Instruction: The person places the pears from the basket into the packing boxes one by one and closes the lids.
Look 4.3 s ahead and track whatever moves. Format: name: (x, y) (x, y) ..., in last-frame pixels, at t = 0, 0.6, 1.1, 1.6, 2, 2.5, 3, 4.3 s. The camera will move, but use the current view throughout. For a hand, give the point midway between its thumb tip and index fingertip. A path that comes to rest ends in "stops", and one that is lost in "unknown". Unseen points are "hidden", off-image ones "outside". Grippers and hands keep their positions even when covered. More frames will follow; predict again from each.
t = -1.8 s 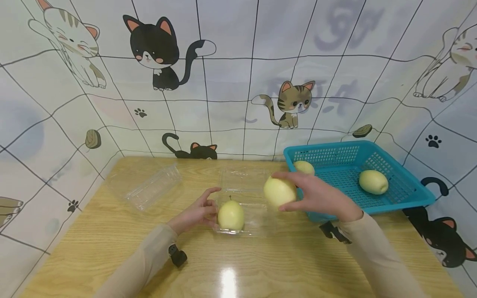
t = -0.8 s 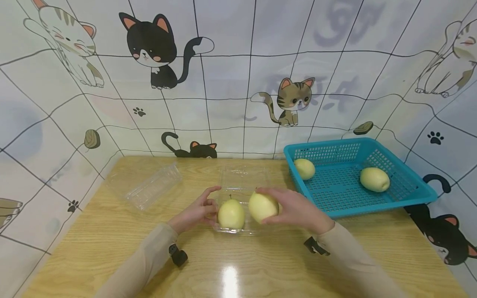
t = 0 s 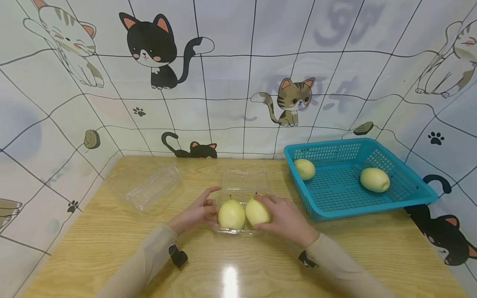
left hand: (223, 198) (223, 198) (224, 199) (224, 199) (224, 199) (224, 199) (220, 193) (223, 185)
right hand: (257, 213) (257, 213) (259, 215) (260, 210) (265, 208) (269, 206) (273, 202) (276, 184)

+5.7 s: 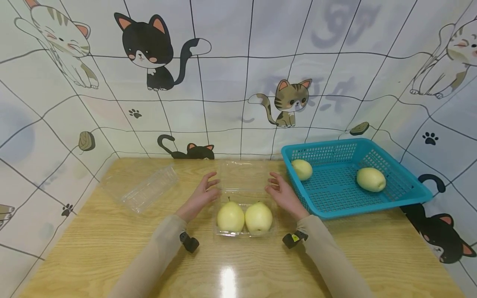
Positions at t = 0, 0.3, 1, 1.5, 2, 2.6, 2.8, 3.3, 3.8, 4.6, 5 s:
clear plastic clamshell box: (244, 202) (245, 201) (244, 199) (245, 198) (244, 199) (245, 201) (245, 202) (245, 207) (246, 212) stops
left hand: (220, 181) (220, 180) (219, 178) (219, 179) (219, 182) (219, 188) (217, 187) (214, 187) (214, 191) (215, 197) (215, 202)
right hand: (271, 179) (273, 179) (273, 177) (274, 178) (276, 180) (278, 185) (279, 187) (281, 195) (280, 203) (279, 217) (279, 222)

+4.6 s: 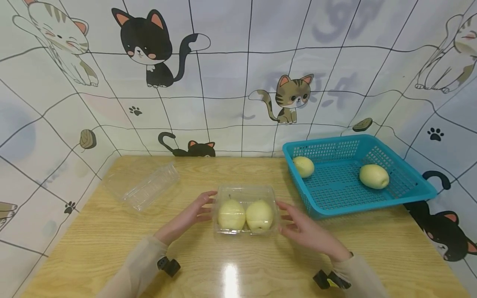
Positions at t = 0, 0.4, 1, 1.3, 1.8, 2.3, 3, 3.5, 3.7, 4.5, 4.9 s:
left hand: (215, 195) (216, 199) (220, 209) stops

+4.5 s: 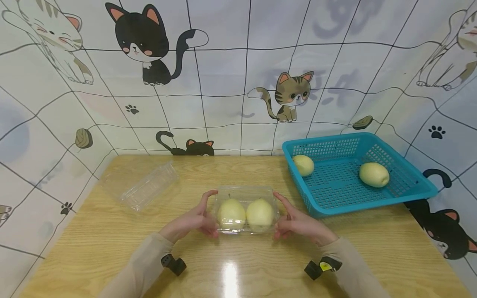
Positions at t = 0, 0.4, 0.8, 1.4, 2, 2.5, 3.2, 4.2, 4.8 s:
yellow pear: (260, 214) (260, 214) (260, 214) (260, 214) (260, 214) (259, 214) (257, 209) (255, 195) (249, 185)
yellow pear: (232, 214) (232, 214) (232, 214) (232, 214) (232, 214) (233, 214) (233, 209) (233, 195) (229, 185)
clear plastic clamshell box: (246, 210) (246, 211) (246, 210) (246, 210) (246, 210) (246, 210) (245, 205) (243, 191) (239, 181)
left hand: (219, 208) (220, 209) (219, 209) (221, 210) (228, 212) (239, 208) unknown
right hand: (278, 208) (278, 210) (277, 211) (278, 215) (266, 215) (261, 212) (258, 203) unknown

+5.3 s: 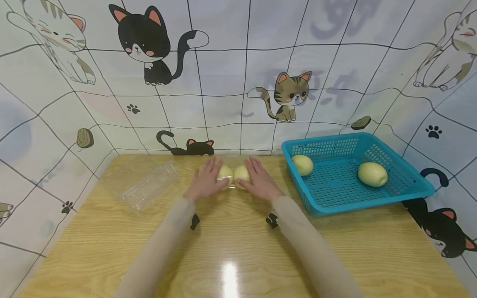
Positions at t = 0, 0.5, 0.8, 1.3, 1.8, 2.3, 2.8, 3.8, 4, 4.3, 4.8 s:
yellow pear: (243, 175) (238, 167) (238, 165) stops
yellow pear: (224, 175) (219, 167) stops
clear plastic clamshell box: (233, 172) (229, 165) (228, 162) stops
left hand: (228, 169) (225, 159) stops
right hand: (244, 169) (239, 161) (238, 158) (239, 158) (244, 168) (244, 184) (254, 196) (271, 204) (276, 206) (280, 208) (284, 210)

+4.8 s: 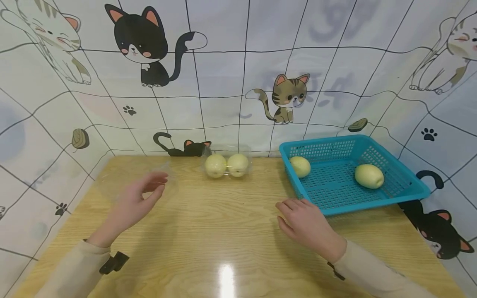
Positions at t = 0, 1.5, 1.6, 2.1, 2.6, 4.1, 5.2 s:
clear plastic clamshell box: (136, 182) (141, 187) (142, 188) (148, 194) (152, 195) (175, 219) (186, 229)
left hand: (168, 182) (118, 199) (119, 200) (125, 204) (128, 204) (151, 217) (160, 226)
right hand: (282, 212) (283, 216) (283, 217) (285, 219) (286, 220) (289, 218) (297, 207)

